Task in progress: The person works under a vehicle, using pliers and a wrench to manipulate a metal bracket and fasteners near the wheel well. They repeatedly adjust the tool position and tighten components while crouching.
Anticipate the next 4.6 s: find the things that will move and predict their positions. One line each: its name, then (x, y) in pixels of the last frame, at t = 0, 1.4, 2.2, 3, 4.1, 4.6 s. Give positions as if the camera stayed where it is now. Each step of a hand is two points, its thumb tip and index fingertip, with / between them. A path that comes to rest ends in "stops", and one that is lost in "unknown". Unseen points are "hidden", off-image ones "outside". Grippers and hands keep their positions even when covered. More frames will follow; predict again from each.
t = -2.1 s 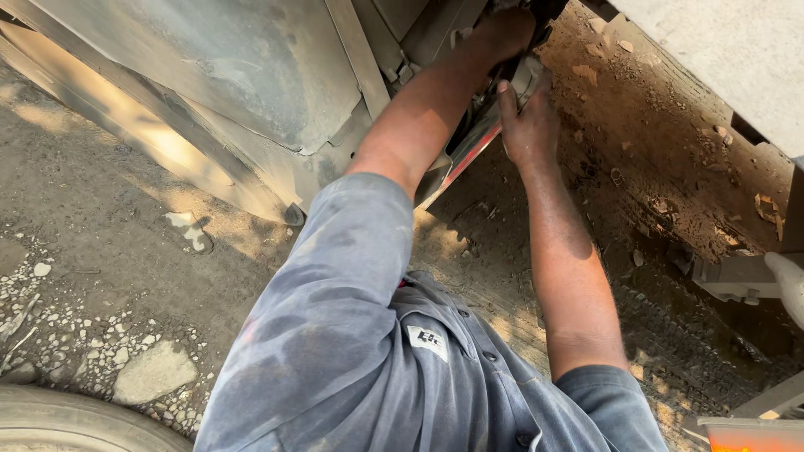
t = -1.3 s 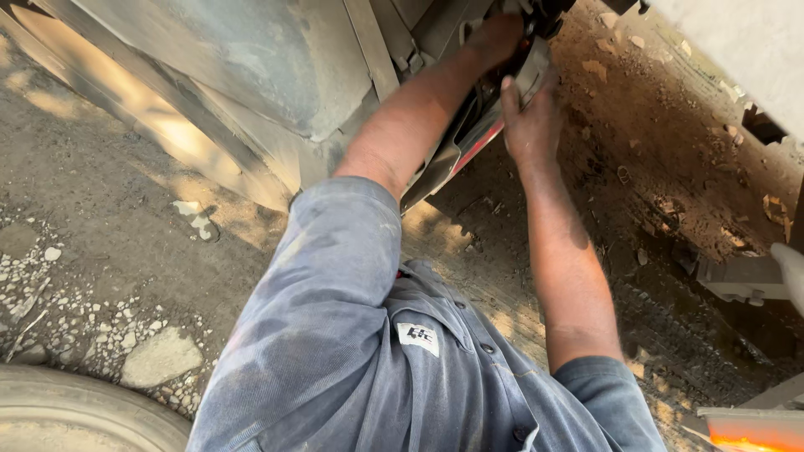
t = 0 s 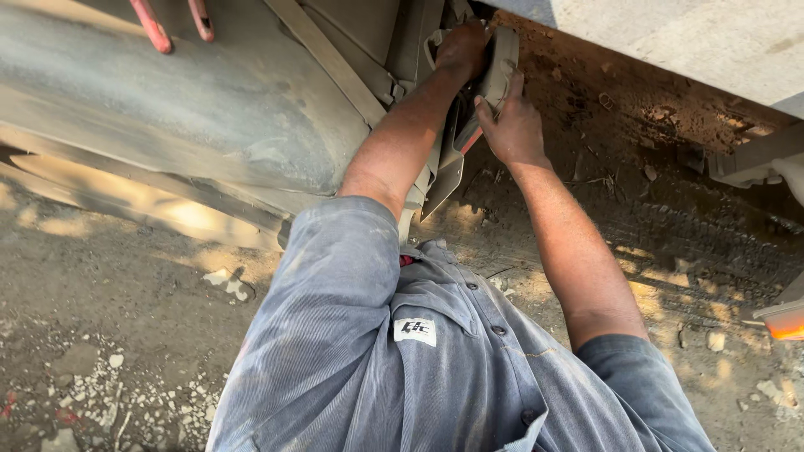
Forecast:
dusty tail light housing with metal bracket: (495, 83) (479, 107) (481, 102) (487, 97) (494, 79) (487, 87)
left hand: (478, 44)/(477, 31) outside (469, 31)/(475, 19) (481, 30)/(481, 33) (479, 96)/(466, 51) (490, 5)/outside
right hand: (478, 103)/(514, 70) (471, 104)/(511, 71) (477, 105)/(513, 74) (480, 106)/(509, 72) (515, 29)/(515, 12) (496, 32)/(496, 13)

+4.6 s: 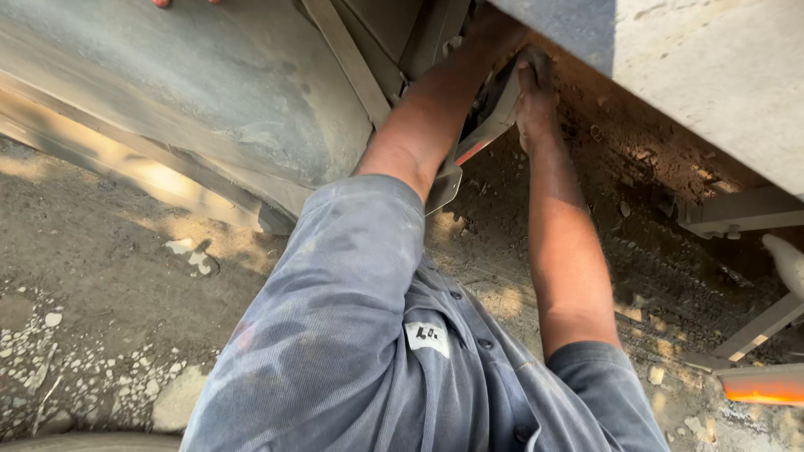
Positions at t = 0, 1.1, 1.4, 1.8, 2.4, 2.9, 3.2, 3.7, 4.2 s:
silver metal wrench: hidden hidden hidden hidden hidden hidden (473, 33) (464, 73) hidden
dusty tail light housing with metal bracket: (502, 107) (506, 105) (505, 99) (500, 101) (476, 116) (475, 108) stops
left hand: (517, 24)/(522, 12) (494, 60)/(502, 26) (469, 104)/(475, 80) (465, 104)/(474, 80) (483, 64)/(487, 41) (475, 65)/(472, 62) (478, 58)/(469, 49) (472, 81)/(462, 77) (486, 57)/(478, 50)
right hand: (522, 55)/(524, 36) (527, 57)/(528, 38) (527, 59)/(531, 38) (525, 57)/(529, 35) (500, 63)/(497, 45) (490, 72)/(494, 55) (498, 77)/(505, 59) (498, 71)/(500, 54) (495, 72)/(500, 53)

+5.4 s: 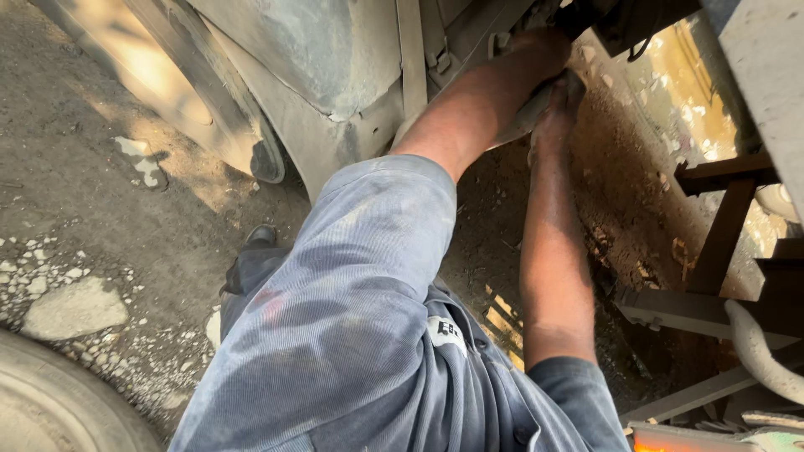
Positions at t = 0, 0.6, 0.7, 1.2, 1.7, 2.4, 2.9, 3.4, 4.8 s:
silver metal wrench: hidden (528, 77) (538, 62) (541, 65) (544, 67) (556, 54) (545, 59) (516, 74) hidden
left hand: (557, 38)/(558, 29) (516, 82)/(518, 84) (524, 75)/(526, 75) (554, 60)/(550, 55) (533, 78)/(542, 66) (550, 64)/(542, 59) (541, 76)/(533, 71) (508, 95)/(508, 93) (551, 46)/(552, 30)
right hand: (564, 76)/(572, 62) (560, 85)/(571, 67) (561, 84)/(571, 68) (563, 82)/(568, 68) (562, 85)/(568, 69) (562, 85)/(570, 67) (562, 89)/(571, 71) (561, 88)/(571, 69) (532, 90)/(561, 65)

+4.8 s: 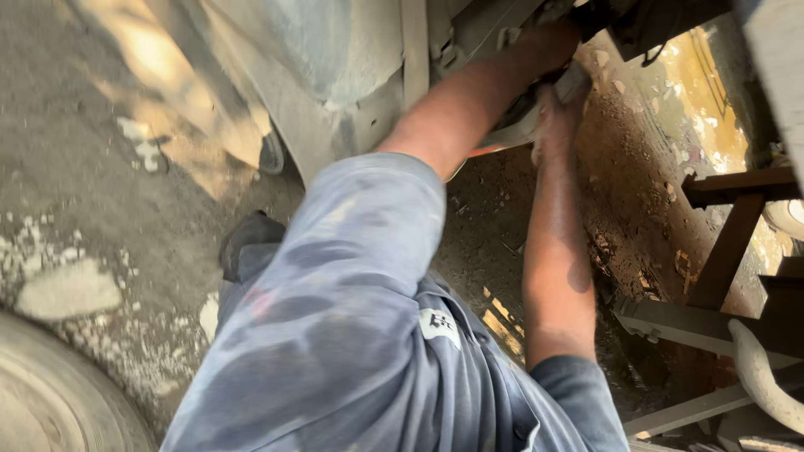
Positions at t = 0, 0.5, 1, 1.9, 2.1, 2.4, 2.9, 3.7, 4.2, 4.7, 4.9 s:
dusty tail light housing with metal bracket: (528, 122) (514, 124) (513, 120) (507, 120) stops
left hand: (562, 43)/(564, 27) (567, 50)/(574, 45) (522, 75)/(524, 67) (542, 60)/(548, 31) (576, 45)/(583, 19) (558, 41)/(563, 26) (535, 51)/(539, 40) (509, 74)/(520, 58) (588, 40)/(590, 13) (552, 24)/(546, 25) (538, 57)/(540, 34)
right hand: (541, 89)/(572, 64) (543, 82)/(575, 58) (536, 70)/(596, 48) (535, 69)/(555, 62) (529, 66)/(557, 52) (534, 68)/(559, 63) (534, 71)/(576, 55) (532, 77)/(560, 59) (534, 70)/(576, 55) (533, 74)/(573, 56) (534, 77)/(574, 58)

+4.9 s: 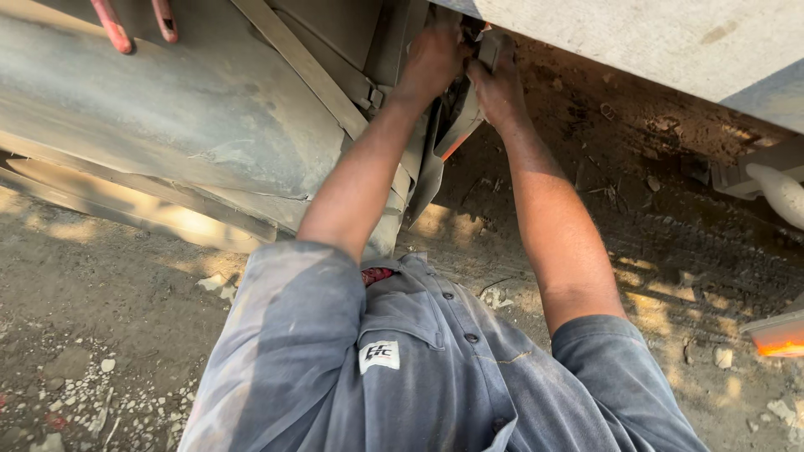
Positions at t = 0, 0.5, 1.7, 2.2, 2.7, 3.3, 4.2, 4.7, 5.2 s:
dusty tail light housing with metal bracket: (469, 107) (467, 108) (470, 105) (468, 110) (470, 105) (472, 97) (470, 99) (475, 91) (476, 73)
left hand: (464, 38)/(454, 20) (436, 88)/(432, 76) (457, 55)/(453, 41) outside (435, 83)/(432, 62) (439, 82)/(438, 63) outside (455, 61)/(450, 57) (477, 101)/(468, 70)
right hand: (469, 57)/(494, 18) (466, 60)/(501, 25) (466, 41)/(481, 39) (468, 56)/(488, 31) (470, 42)/(480, 38) (468, 37)/(473, 38) (467, 39)/(475, 32) (452, 20)/(461, 26) (454, 36)/(439, 47)

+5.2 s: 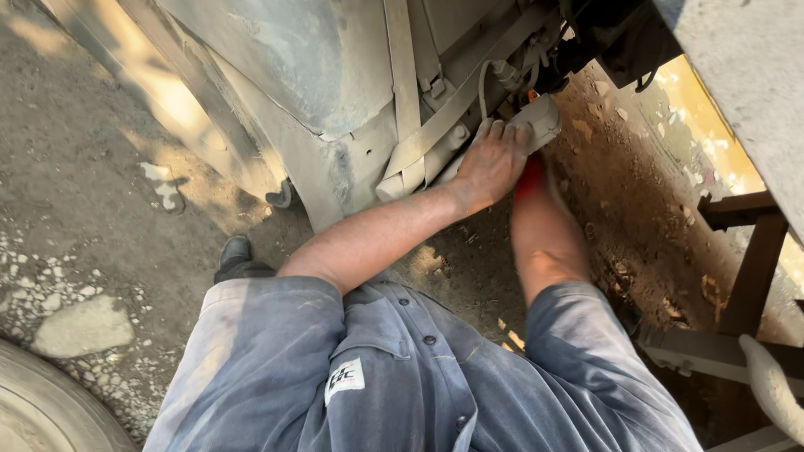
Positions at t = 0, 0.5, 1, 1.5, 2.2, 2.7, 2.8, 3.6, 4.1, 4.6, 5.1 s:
silver metal wrench: hidden hidden (595, 94) (575, 96) (550, 106) (577, 93) (582, 89) (544, 114) (537, 107) (553, 98) (532, 111)
dusty tail light housing with metal bracket: (528, 128) (522, 134) (529, 134) (526, 139) (524, 153) (535, 145) (535, 145) (529, 150) (534, 143) (538, 142) (522, 150)
left hand: (514, 153)/(522, 121) (495, 192)/(507, 150) (496, 194)/(505, 146) (480, 190)/(496, 163) (456, 167)/(468, 170) (457, 160)/(469, 160) (456, 160)/(469, 160) (494, 184)/(492, 152) (488, 187)/(489, 157) (491, 182)/(487, 151) (489, 185)/(486, 150)
right hand: (523, 87)/(504, 89) (532, 88)/(516, 91) (640, 81)/(615, 86) (557, 100)/(575, 83) (544, 97)/(552, 92) (606, 76)/(614, 69) (606, 76)/(614, 67) (534, 110)/(544, 100) (545, 84)/(543, 84) (588, 75)/(577, 76) (532, 101)/(544, 93)

